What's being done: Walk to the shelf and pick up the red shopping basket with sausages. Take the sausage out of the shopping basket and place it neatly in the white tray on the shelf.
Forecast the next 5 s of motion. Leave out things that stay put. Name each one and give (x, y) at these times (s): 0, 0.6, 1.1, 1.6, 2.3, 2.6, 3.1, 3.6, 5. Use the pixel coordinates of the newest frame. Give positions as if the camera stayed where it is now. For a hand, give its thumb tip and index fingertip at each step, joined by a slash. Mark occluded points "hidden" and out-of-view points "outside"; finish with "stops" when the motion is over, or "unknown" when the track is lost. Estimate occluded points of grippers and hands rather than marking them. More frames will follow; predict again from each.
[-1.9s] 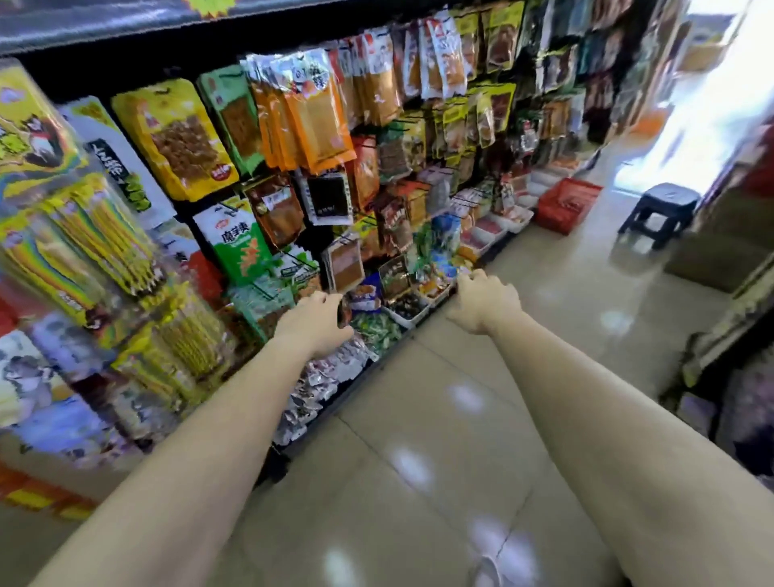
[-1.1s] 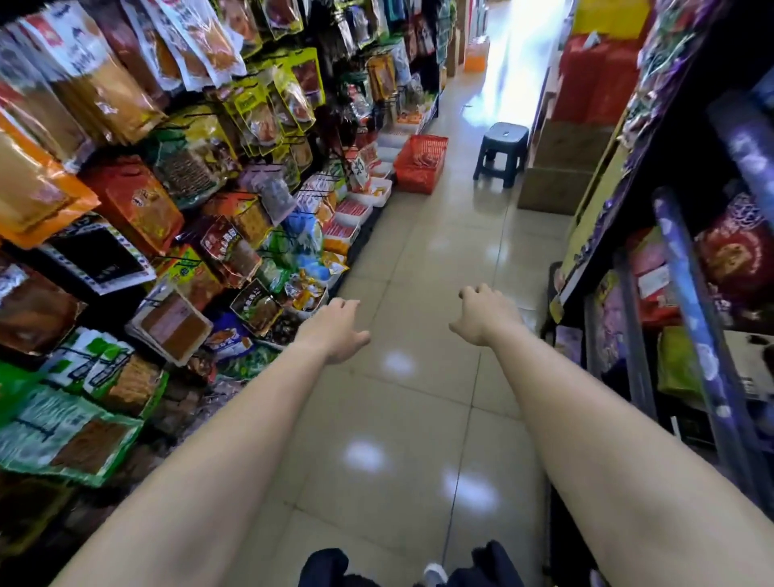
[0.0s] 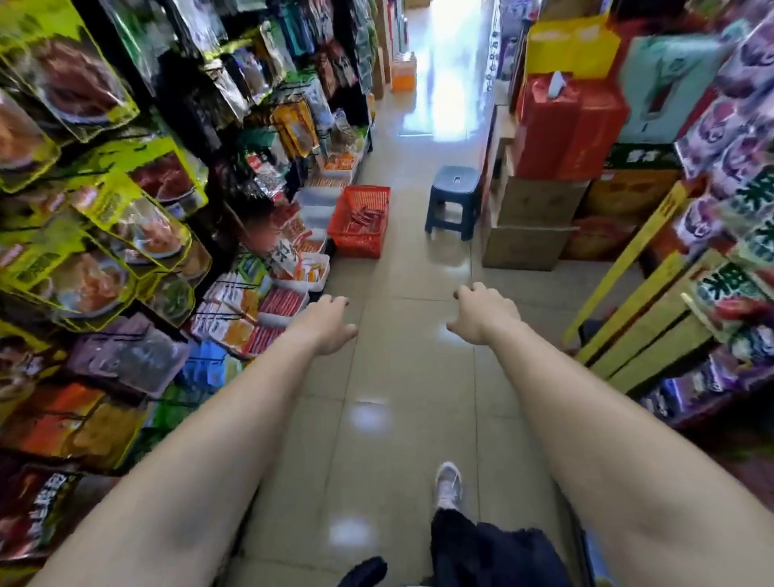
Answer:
left hand: (354, 326)/(344, 302) (397, 183)/(389, 175) (404, 117)/(398, 116) (400, 75)/(393, 78) (360, 60)/(353, 67) (340, 66)/(333, 73) (336, 83)/(326, 94) (349, 165)/(343, 177) (364, 213)/(359, 220)
right hand: (448, 322)/(460, 299) (445, 181)/(453, 170) (436, 115)/(443, 112) (431, 78)/(434, 78) (382, 52)/(382, 51) (357, 55)/(352, 55) (348, 80)/(341, 88) (353, 157)/(345, 162) (365, 208)/(357, 207)

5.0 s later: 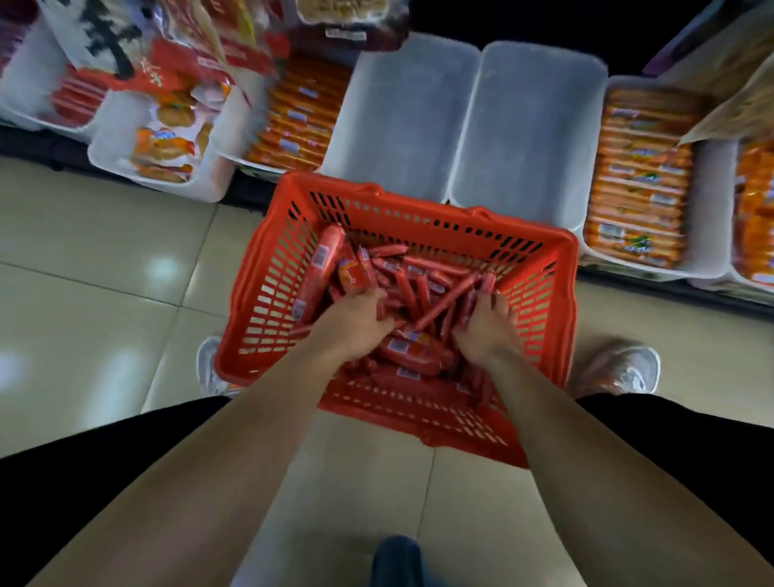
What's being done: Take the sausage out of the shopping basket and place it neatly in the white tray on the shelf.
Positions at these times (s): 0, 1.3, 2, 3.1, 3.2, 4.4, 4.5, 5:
bunch of thin red sausages: hidden (411, 271) (428, 284) (409, 266) (402, 264) (347, 300) (346, 296) (331, 259)
bunch of thin red sausages: (481, 297) (457, 292) (458, 299) (439, 307) (437, 305) (402, 290) (402, 288) (437, 271)
left hand: (393, 316)/(384, 293) (431, 272)/(423, 266) (435, 292)/(425, 283) (415, 266)/(404, 255) (409, 263)/(399, 252) (363, 289)/(351, 273) (361, 291)/(348, 274) (351, 266)/(332, 233)
right hand: (452, 323)/(481, 291) (440, 303)/(451, 281) (439, 306)/(465, 289) (424, 309)/(427, 306) (423, 313)/(428, 311) (393, 306)/(413, 295) (395, 303)/(411, 297) (421, 287)/(425, 271)

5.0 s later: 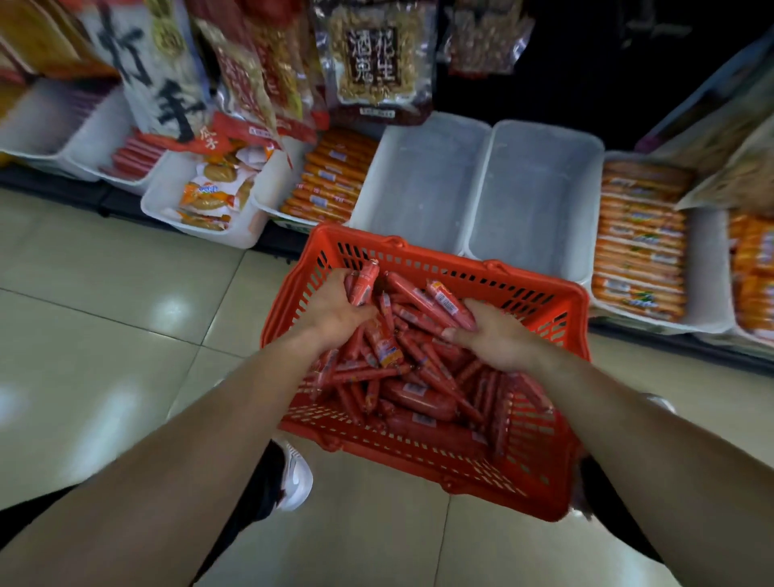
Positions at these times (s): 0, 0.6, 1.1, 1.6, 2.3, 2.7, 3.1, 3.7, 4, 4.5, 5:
bunch of thin red sausages: (358, 303) (381, 220) (391, 220) (425, 210) (542, 231) (534, 233) (526, 251) (533, 246) (524, 241) stops
bunch of thin red sausages: (457, 317) (534, 167) (511, 194) (517, 245) (522, 261) stops
thick red sausage with orange label: (382, 341) (382, 341) (382, 341) (382, 341) (382, 341) (382, 341) (382, 341) (382, 341) (382, 341) (382, 341) (375, 322)
left hand: (377, 309)/(359, 278) (408, 224)/(398, 185) (411, 219)/(404, 192) (450, 212)/(445, 181) (539, 246)/(562, 221) (532, 250)/(539, 199) (519, 260)/(536, 230) (534, 248)/(540, 227) (505, 213)/(505, 198) (366, 347)/(353, 329) (366, 351)/(329, 326)
right hand: (443, 331)/(446, 317) (515, 179)/(521, 172) (512, 210)/(522, 204) (525, 258)/(521, 239) (600, 235)/(596, 234) (595, 229)/(599, 213) (583, 232)/(606, 202) (583, 230)/(606, 202) (579, 223)/(584, 197) (430, 347)/(436, 319) (367, 341)/(388, 319)

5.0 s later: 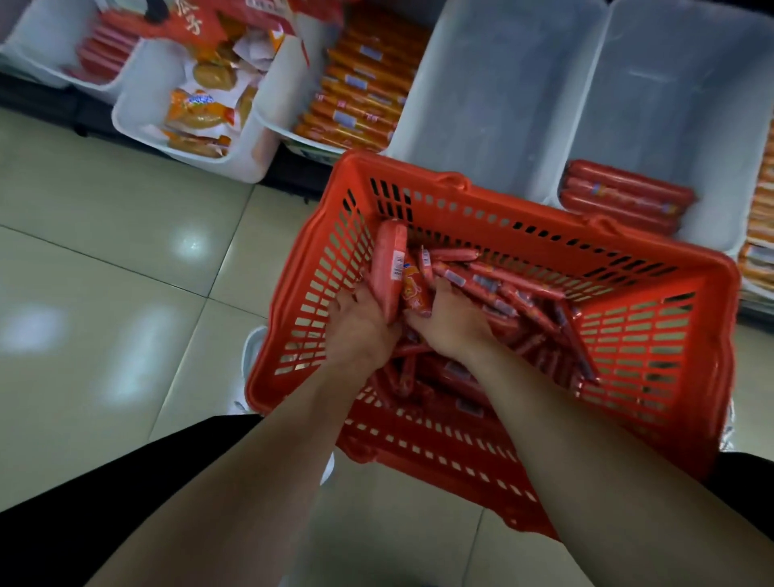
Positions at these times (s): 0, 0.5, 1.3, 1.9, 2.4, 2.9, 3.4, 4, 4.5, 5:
thick red sausage with barcode: (387, 272) (400, 264) (377, 128) (437, 110) (510, 148) stops
thick red sausage with orange label: (415, 288) (483, 291) (526, 90) (490, 108) (465, 120) stops
handful of thin red sausages: hidden hidden hidden hidden hidden hidden hidden hidden (485, 340) (498, 353)
handful of thin red sausages: hidden hidden hidden hidden hidden hidden hidden hidden (412, 314) (437, 344)
left hand: (401, 322)/(355, 288) (384, 316)/(369, 281) (372, 161)/(353, 141) (447, 124)/(415, 103) (425, 246)/(434, 171) (396, 334)/(380, 277) (405, 334)/(419, 292) (420, 316)/(427, 278) (425, 328)/(403, 316) (443, 362)/(428, 324)
right hand: (403, 312)/(429, 283) (488, 320)/(505, 297) (525, 103)/(551, 103) (541, 198)/(534, 185) (560, 275)/(581, 204) (553, 303)/(573, 223) (452, 334)/(478, 281) (448, 342)/(477, 315) (464, 361)/(497, 327) (477, 376)/(488, 342)

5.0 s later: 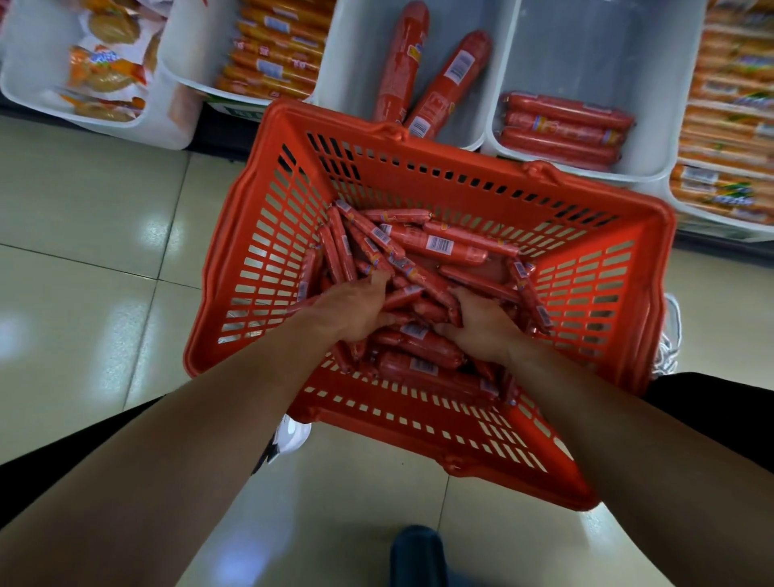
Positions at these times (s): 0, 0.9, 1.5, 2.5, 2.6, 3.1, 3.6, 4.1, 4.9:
handful of thin red sausages: (453, 303) (473, 265) outside (561, 116) (556, 111) (559, 109) (563, 109) (567, 129) (567, 129)
handful of thin red sausages: (393, 300) (354, 280) (366, 93) (402, 98) (406, 98) (413, 110) (420, 99) (606, 61) (582, 99)
left hand: (400, 317)/(384, 282) (378, 306)/(361, 276) (418, 112)/(382, 69) (436, 124)/(412, 87) (439, 126)/(416, 91) (448, 129)/(431, 91) (460, 117)/(438, 79) (596, 90)/(626, 32) (590, 117)/(579, 56)
right hand: (434, 328)/(444, 294) (444, 287)/(454, 270) (655, 35)/outside (540, 131)/(546, 78) (545, 117)/(563, 59) (547, 145)/(539, 64) (549, 119)/(531, 87) (671, 108)/(692, 80) (683, 104)/(678, 99)

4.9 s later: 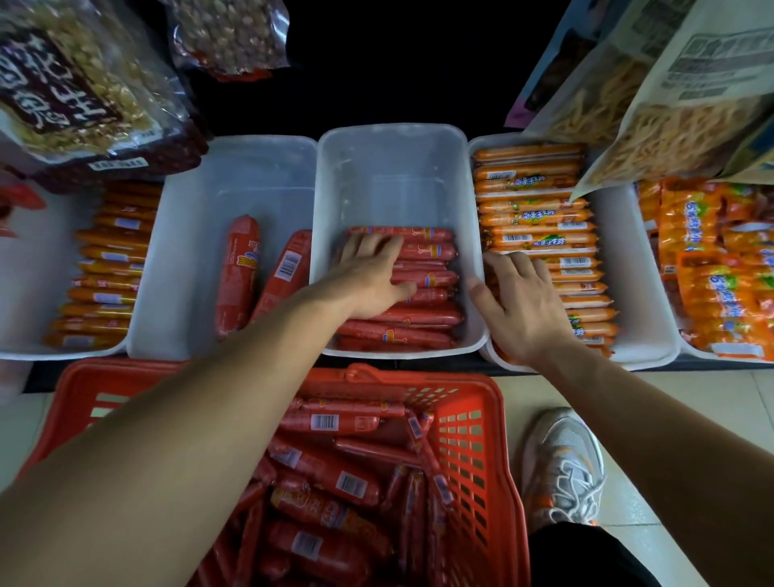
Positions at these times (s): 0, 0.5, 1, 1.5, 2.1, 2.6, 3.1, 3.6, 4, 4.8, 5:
handful of thin red sausages: (409, 266) (415, 265) (395, 256) stops
thick red sausage: (329, 473) (329, 473) (329, 473) (329, 473) (311, 466) (329, 482) (342, 469) (374, 441) (425, 362) (228, 264) (221, 265)
thick red sausage: (318, 552) (318, 552) (318, 552) (318, 552) (318, 552) (314, 561) (332, 545) (246, 526) (104, 495) (28, 348) (68, 312)
left hand: (416, 285)/(394, 233) (423, 257)/(412, 222) (301, 343)/(301, 296) outside/(183, 549) (267, 560)/(266, 515) outside/(306, 529) outside/(324, 519) (270, 549)/(259, 494) (97, 580)/(103, 475) (26, 386)/(14, 358) (68, 347)/(57, 324)
right hand: (474, 278)/(483, 258) (475, 277)/(483, 261) (420, 275)/(432, 214) (309, 533)/(322, 466) (312, 522)/(343, 462) (318, 555)/(341, 492) (347, 525)/(368, 468) (397, 523)/(409, 462) (449, 427)/(479, 381) (227, 314)/(255, 288) (230, 320)/(239, 306)

